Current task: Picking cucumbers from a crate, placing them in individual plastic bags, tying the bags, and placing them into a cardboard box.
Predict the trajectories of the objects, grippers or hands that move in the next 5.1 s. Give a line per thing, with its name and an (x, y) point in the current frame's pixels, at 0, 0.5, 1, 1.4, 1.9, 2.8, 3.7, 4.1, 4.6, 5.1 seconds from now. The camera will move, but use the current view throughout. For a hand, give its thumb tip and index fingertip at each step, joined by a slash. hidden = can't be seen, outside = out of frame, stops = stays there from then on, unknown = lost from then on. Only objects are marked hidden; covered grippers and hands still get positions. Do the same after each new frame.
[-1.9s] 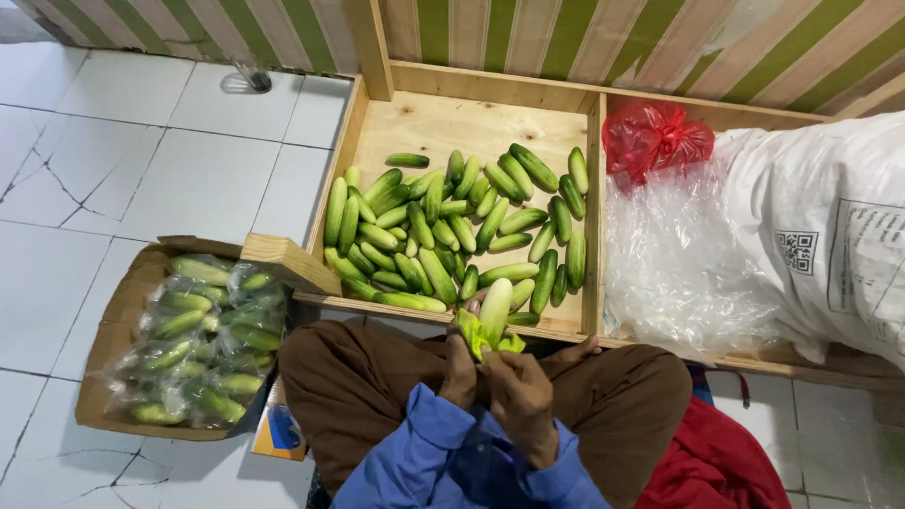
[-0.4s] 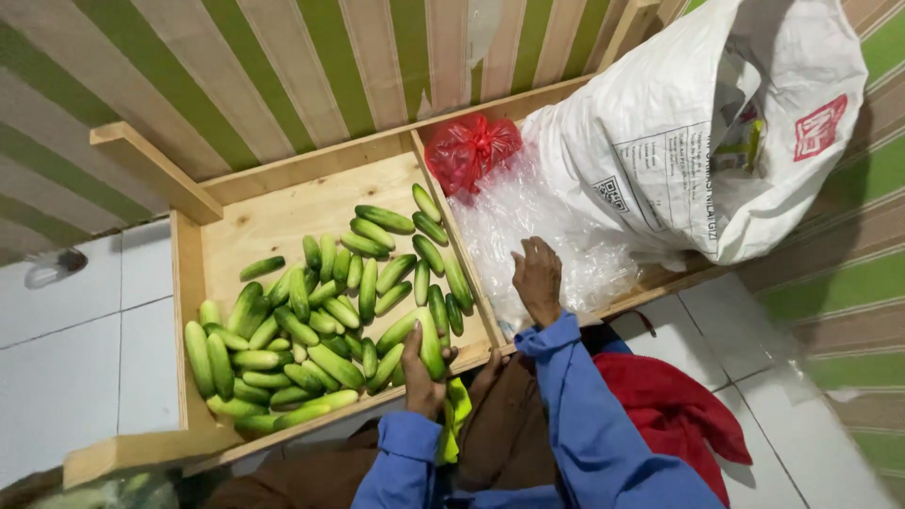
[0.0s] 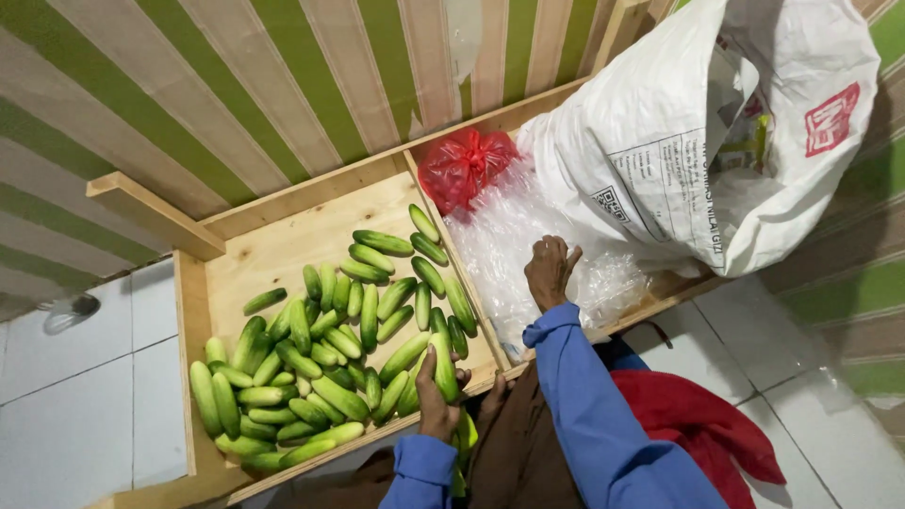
pale green cucumber: (444, 368) (448, 371) (420, 381) (399, 411) (360, 430) (378, 452) (377, 437) (393, 433) (401, 432) (398, 400)
yellow-green cloth: (462, 445) (464, 446) (438, 475) stops
small clear plastic bag: hidden (548, 251) (445, 328) (414, 376) (316, 375) (314, 392) (362, 392) (389, 402) (393, 401) (403, 403)
left hand: (429, 345)/(454, 358) (435, 349)/(452, 359) (392, 356)/(417, 343) (379, 391)/(406, 373) (325, 414)/(339, 395) (314, 415)/(326, 403) (365, 421)/(380, 418) (394, 427)/(413, 429) (385, 434)/(412, 428) (425, 438)/(392, 421)
right hand: (541, 261)/(536, 251) (551, 261)/(545, 249) (509, 291)/(495, 293) (442, 324)/(426, 335) (396, 365)/(395, 349) (385, 471)/(385, 451) (388, 461)/(396, 410) (410, 447)/(411, 434) (427, 434)/(417, 424) (443, 412)/(428, 386)

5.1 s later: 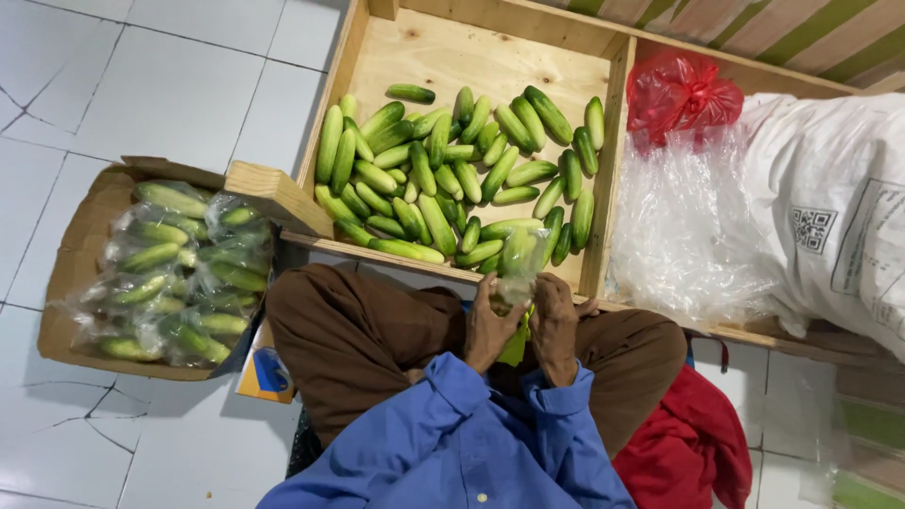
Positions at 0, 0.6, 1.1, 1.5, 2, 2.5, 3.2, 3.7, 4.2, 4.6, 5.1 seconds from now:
pale green cucumber: (516, 259) (514, 256) (512, 255) (518, 261) (541, 284) (540, 309) (529, 322) (525, 331) (527, 326) (519, 315) (516, 327)
small clear plastic bag: (519, 264) (521, 269) (516, 278) (519, 271) (543, 281) (544, 302) (534, 316) (530, 325) (532, 319) (528, 309) (522, 324)
left hand: (528, 303)/(498, 272) (505, 306)/(513, 297) (493, 322)/(499, 299) (515, 295)/(514, 278) (526, 268)/(527, 269) (546, 270)/(521, 263) (550, 297)/(541, 296) (544, 319)/(534, 292) (547, 297)/(549, 292) (536, 302)/(546, 289) (544, 317)/(539, 268)
right hand: (544, 294)/(553, 265) (533, 309)/(545, 285) (535, 335)/(548, 304) (537, 309)/(545, 283) (572, 272)/(575, 262) (564, 285)/(574, 277) (551, 309)/(562, 275) (552, 316)/(558, 308) (553, 304)/(560, 289) (544, 310)/(553, 295) (541, 317)/(559, 261)

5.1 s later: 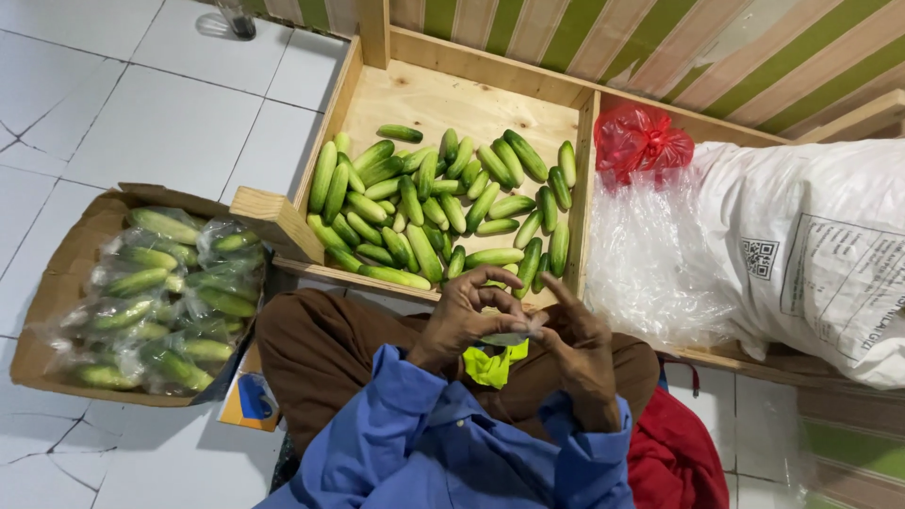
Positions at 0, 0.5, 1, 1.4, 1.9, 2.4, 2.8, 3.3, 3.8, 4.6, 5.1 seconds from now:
pale green cucumber: (503, 338) (500, 353) (488, 367) (486, 362) (489, 369) (481, 302) (484, 270) (478, 290) (468, 286) (473, 280) (471, 270)
small clear plastic bag: (509, 335) (504, 348) (488, 364) (491, 356) (490, 366) (485, 301) (484, 271) (476, 298) (466, 294) (471, 280) (466, 275)
left hand: (529, 328)/(523, 284) (526, 340)/(524, 318) (520, 340)/(511, 341) (504, 324)/(505, 337) (512, 332)/(508, 345) (499, 299)/(501, 287) (458, 274)/(489, 285) (472, 323)/(478, 331) (470, 307)/(465, 309) (455, 300)/(469, 289) (457, 286)/(457, 279)
right hand: (526, 328)/(541, 276) (522, 340)/(522, 331) (525, 348)/(518, 335) (556, 314)/(562, 316) (514, 339)/(514, 325) (503, 303)/(500, 283) (512, 283)/(496, 263) (484, 352)/(483, 343) (470, 333)/(468, 326) (471, 306)/(466, 303) (465, 280)/(460, 277)

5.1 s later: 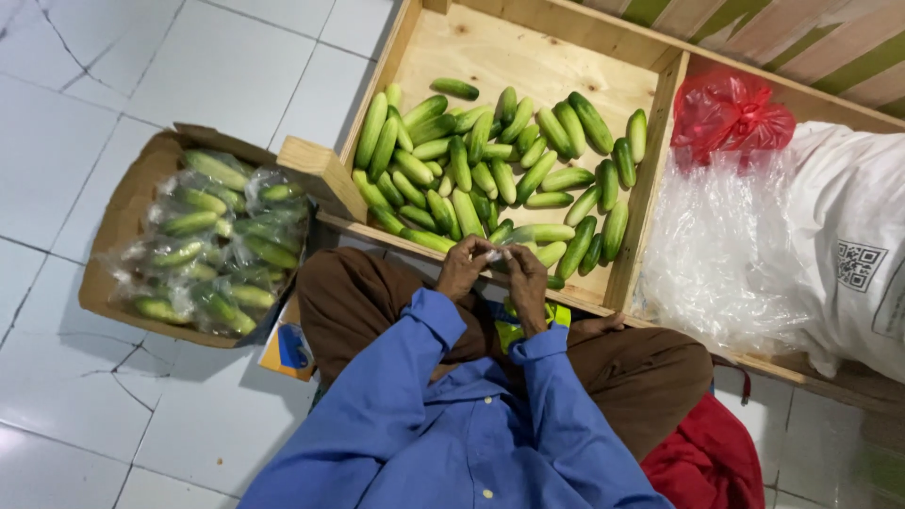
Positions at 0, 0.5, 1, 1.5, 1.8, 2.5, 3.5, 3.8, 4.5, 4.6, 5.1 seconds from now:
pale green cucumber: (513, 242) (515, 241) (500, 238) (497, 239) (498, 240) (500, 241) (495, 242) (495, 243) (399, 277) (374, 284) (287, 306)
small clear plastic bag: (508, 246) (505, 247) (494, 245) (494, 247) (495, 248) (496, 249) (494, 247) (494, 247) (399, 274) (372, 280) (286, 301)
left hand: (496, 256)/(497, 249) (491, 257)/(490, 249) (485, 251)/(483, 243) (490, 263)/(490, 249) (488, 260)/(486, 253) (488, 258)/(487, 259) (492, 263)/(489, 250) (493, 259)/(489, 256) (370, 278)/(377, 273) (339, 283)/(348, 274) (250, 306)/(253, 310)
right hand: (505, 251)/(501, 248) (494, 248)/(500, 244) (488, 259)/(488, 251) (495, 252)/(489, 254) (489, 268)/(488, 265) (495, 271)/(499, 257) (496, 260)/(498, 262) (496, 259)/(497, 258) (417, 284)/(429, 243) (385, 295)/(398, 247) (290, 302)/(308, 257)

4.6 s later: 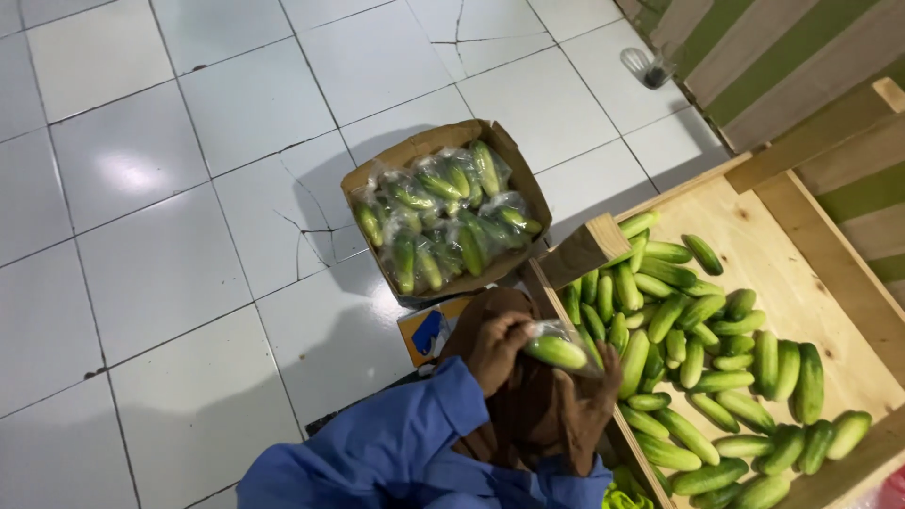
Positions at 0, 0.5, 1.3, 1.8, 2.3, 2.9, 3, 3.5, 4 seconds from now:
pale green cucumber: (557, 352) (482, 307) (465, 233) (445, 237) (402, 212) (394, 211) stops
small clear plastic bag: (559, 348) (484, 303) (468, 231) (445, 236) (405, 210) (397, 211) stops
left hand: (532, 327)/(534, 322) (453, 282)/(450, 286) (453, 205)/(445, 209) (427, 211)/(423, 221) (387, 182)/(384, 183) (376, 178)/(373, 180) (370, 177)/(368, 175) (417, 233)/(404, 210) (409, 200)/(409, 201)
right hand: (563, 370)/(608, 346) (498, 312)/(532, 290) (474, 255)/(499, 240) (455, 261)/(475, 245) (429, 257)/(447, 235) (431, 249)/(436, 243) (431, 248)/(438, 244) (428, 250)/(432, 251) (445, 255)/(446, 251)

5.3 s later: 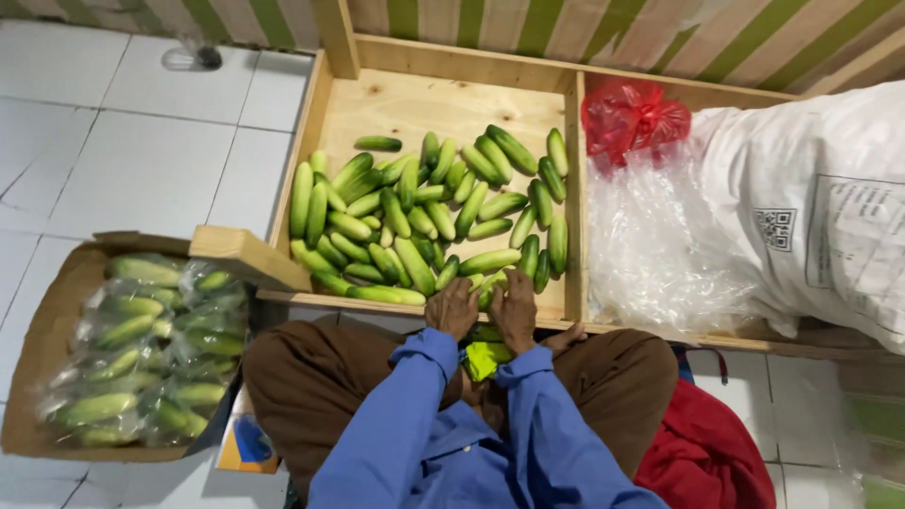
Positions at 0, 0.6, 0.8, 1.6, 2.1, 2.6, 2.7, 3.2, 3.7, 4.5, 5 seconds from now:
yellow-green cloth: (485, 356) (485, 356) (485, 356) (485, 356) (485, 356) (500, 359) (501, 354) (495, 348) (505, 335) (459, 366) (464, 356)
green cucumber with a dark tip: (489, 262) (489, 262) (489, 262) (478, 253) (485, 237) (467, 286) (467, 285) (443, 281) (446, 306) (474, 318) (475, 315)
left hand: (478, 292)/(472, 285) (470, 291)/(471, 281) (472, 292)/(471, 281) (469, 288)/(469, 262) (476, 272)/(465, 257) (469, 275)/(448, 268) (463, 286)/(466, 274) (432, 268)/(420, 253) (435, 291)/(437, 271) (449, 318)/(466, 291) (457, 310)/(476, 298)
right hand: (496, 289)/(503, 271) (484, 290)/(494, 258) (483, 288)/(493, 253) (481, 274)/(484, 241) (482, 251)/(497, 233) (466, 339)/(490, 318) (473, 349)/(495, 334) (483, 364)/(492, 347) (524, 331)/(538, 323) (483, 382)/(471, 372) (481, 379)/(477, 372)

